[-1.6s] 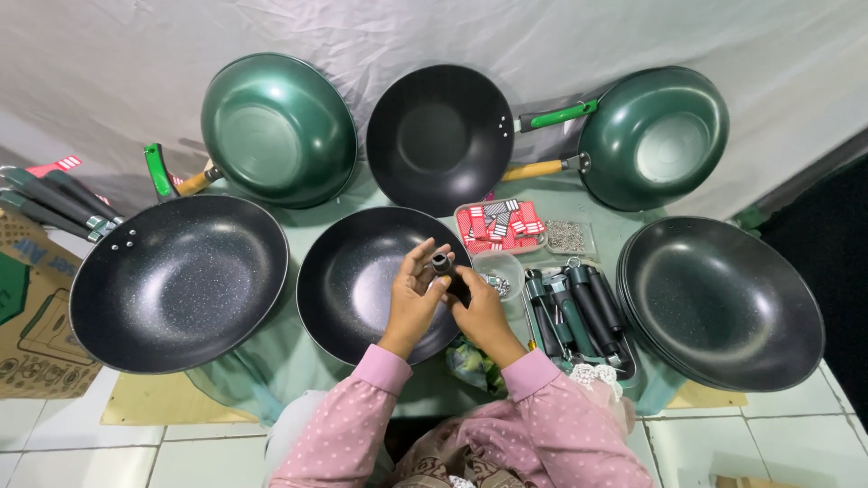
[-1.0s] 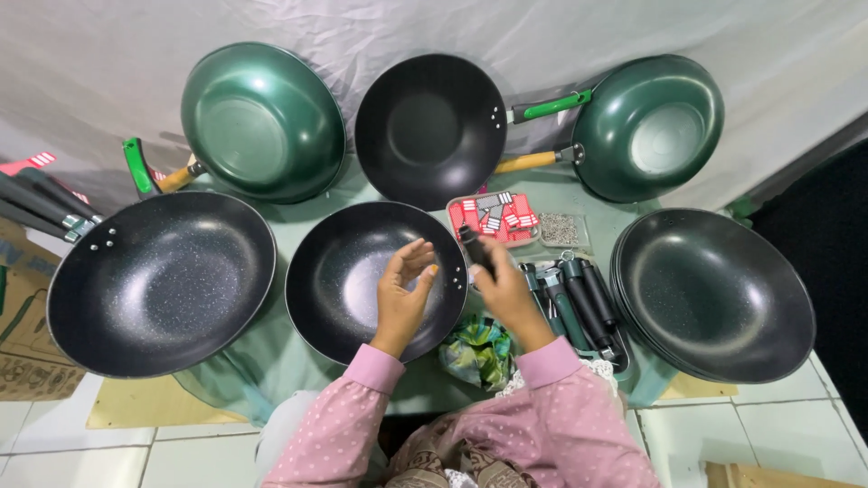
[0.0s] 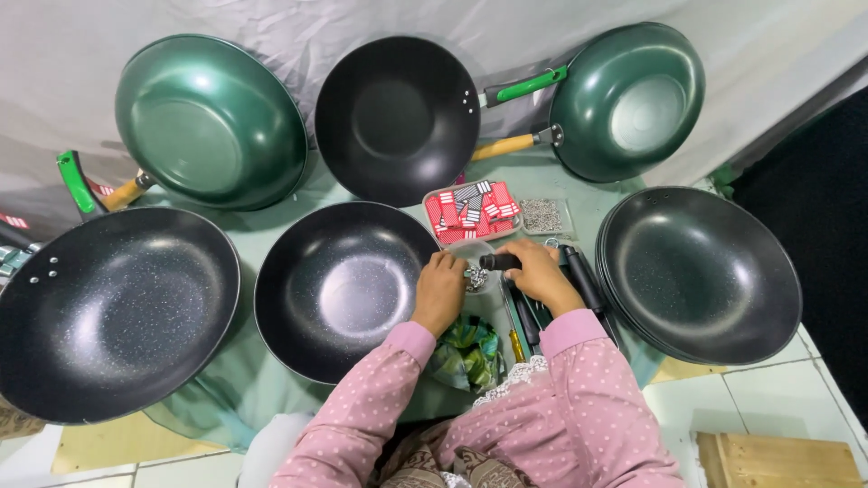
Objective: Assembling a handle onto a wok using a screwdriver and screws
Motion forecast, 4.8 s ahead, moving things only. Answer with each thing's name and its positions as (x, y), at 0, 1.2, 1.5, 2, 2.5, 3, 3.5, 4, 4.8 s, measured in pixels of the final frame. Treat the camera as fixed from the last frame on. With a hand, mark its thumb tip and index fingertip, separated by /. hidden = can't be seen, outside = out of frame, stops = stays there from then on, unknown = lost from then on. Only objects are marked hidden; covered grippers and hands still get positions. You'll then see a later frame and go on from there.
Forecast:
right hand: (505, 275)/(497, 253) (496, 281)/(487, 263) stops

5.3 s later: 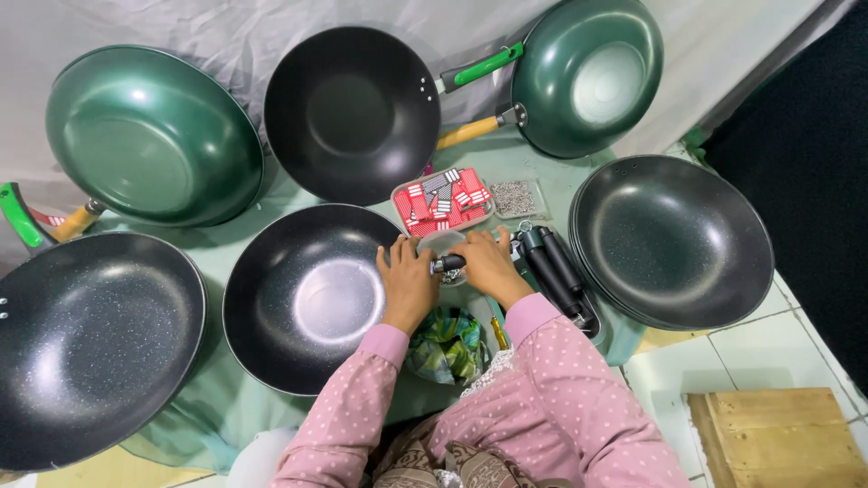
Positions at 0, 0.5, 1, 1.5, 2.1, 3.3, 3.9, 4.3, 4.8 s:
dark green handle end cap: hidden hidden hidden hidden hidden (485, 308) (421, 312) (362, 283) (380, 285)
long metal eye bolt: hidden hidden hidden hidden hidden (499, 333) (416, 302) (356, 276) (397, 273)
left hand: (436, 279)/(430, 263) (436, 278)/(430, 264) (437, 279)/(431, 263) (441, 277)/(436, 258) (495, 291)/(498, 284) (488, 350)/(488, 350) (431, 334)/(441, 330) (382, 305)/(393, 293) (360, 304)/(373, 300)
right hand: (464, 271)/(454, 254) (464, 272)/(453, 254) (467, 270)/(454, 253) (460, 267)/(452, 250) (516, 278)/(512, 274) (511, 351)/(507, 347) (436, 332)/(428, 328) (400, 320)/(386, 307) (405, 252)/(394, 246)

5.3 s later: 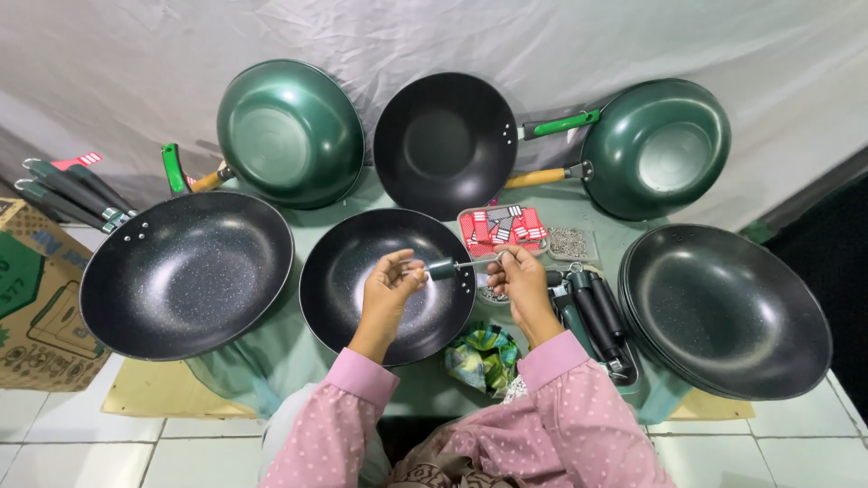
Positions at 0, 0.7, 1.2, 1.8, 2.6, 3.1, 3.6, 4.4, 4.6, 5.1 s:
dark green handle end cap: (441, 270) (442, 277) (378, 268) (403, 279) (417, 300) (393, 284) (400, 270) (408, 271) (394, 265) (382, 267)
long metal eye bolt: (464, 264) (422, 281) (438, 271) (451, 258) (462, 268) (441, 260) (436, 259) (441, 266) stops
left hand: (421, 273)/(410, 252) (444, 283)/(430, 262) (379, 270)/(376, 246) (397, 273)/(401, 254) (421, 296)/(422, 285) (398, 277)/(391, 257) (399, 272)/(390, 239) (415, 278)/(412, 245) (389, 267)/(386, 242) (365, 266)/(374, 258)
right hand: (508, 253)/(497, 248) (472, 272)/(463, 267) (495, 265)/(487, 258) (505, 258)/(498, 251) (508, 247)/(499, 240) (496, 260)/(486, 254) (478, 267)/(466, 266) (473, 272)/(460, 272) (486, 267)/(473, 265) (491, 265)/(477, 264)

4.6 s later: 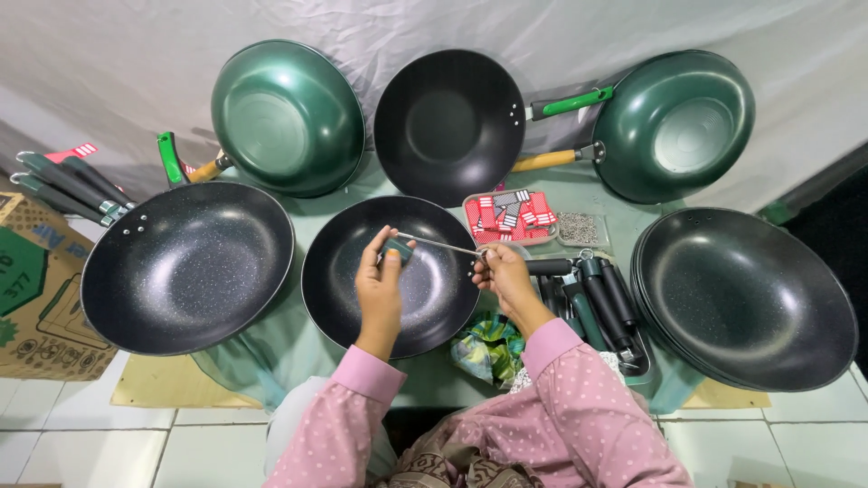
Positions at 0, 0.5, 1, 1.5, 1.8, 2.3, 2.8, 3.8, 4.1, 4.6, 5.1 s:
dark green handle end cap: (396, 251) (385, 252) (375, 250) (426, 269) (488, 273) (642, 258) (670, 267) (576, 270) stops
long metal eye bolt: (443, 245) (444, 250) (435, 252) (444, 268) (472, 277) (599, 262) (628, 272) (591, 269) (590, 273) hidden hidden
left hand: (391, 253)/(387, 227) (367, 252)/(376, 242) (373, 245)/(361, 239) (398, 267)/(400, 251) (428, 283)/(443, 278) (501, 294)/(502, 272) (501, 289)/(502, 264) (500, 281)/(497, 267) (501, 281)/(498, 268) (499, 287)/(496, 271) (502, 288)/(498, 271)
right hand: (492, 250)/(479, 248) (497, 249)/(483, 247) (494, 248)/(480, 247) (496, 261)/(484, 257) (503, 257)/(509, 252) (624, 245)/(657, 239) (657, 255)/(690, 247) (561, 269)/(576, 259) (564, 286)/(573, 261) (571, 281)/(574, 266) (569, 289)/(573, 268)

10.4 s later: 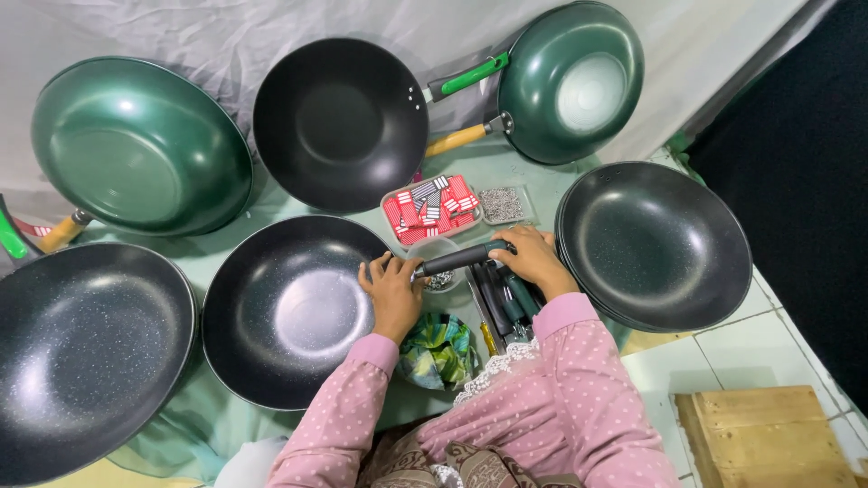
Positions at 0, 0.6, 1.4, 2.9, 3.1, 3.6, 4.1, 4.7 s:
right hand: (489, 252)/(492, 242) (491, 254)/(494, 241) (517, 242)/(518, 227) (515, 232)/(510, 228) stops

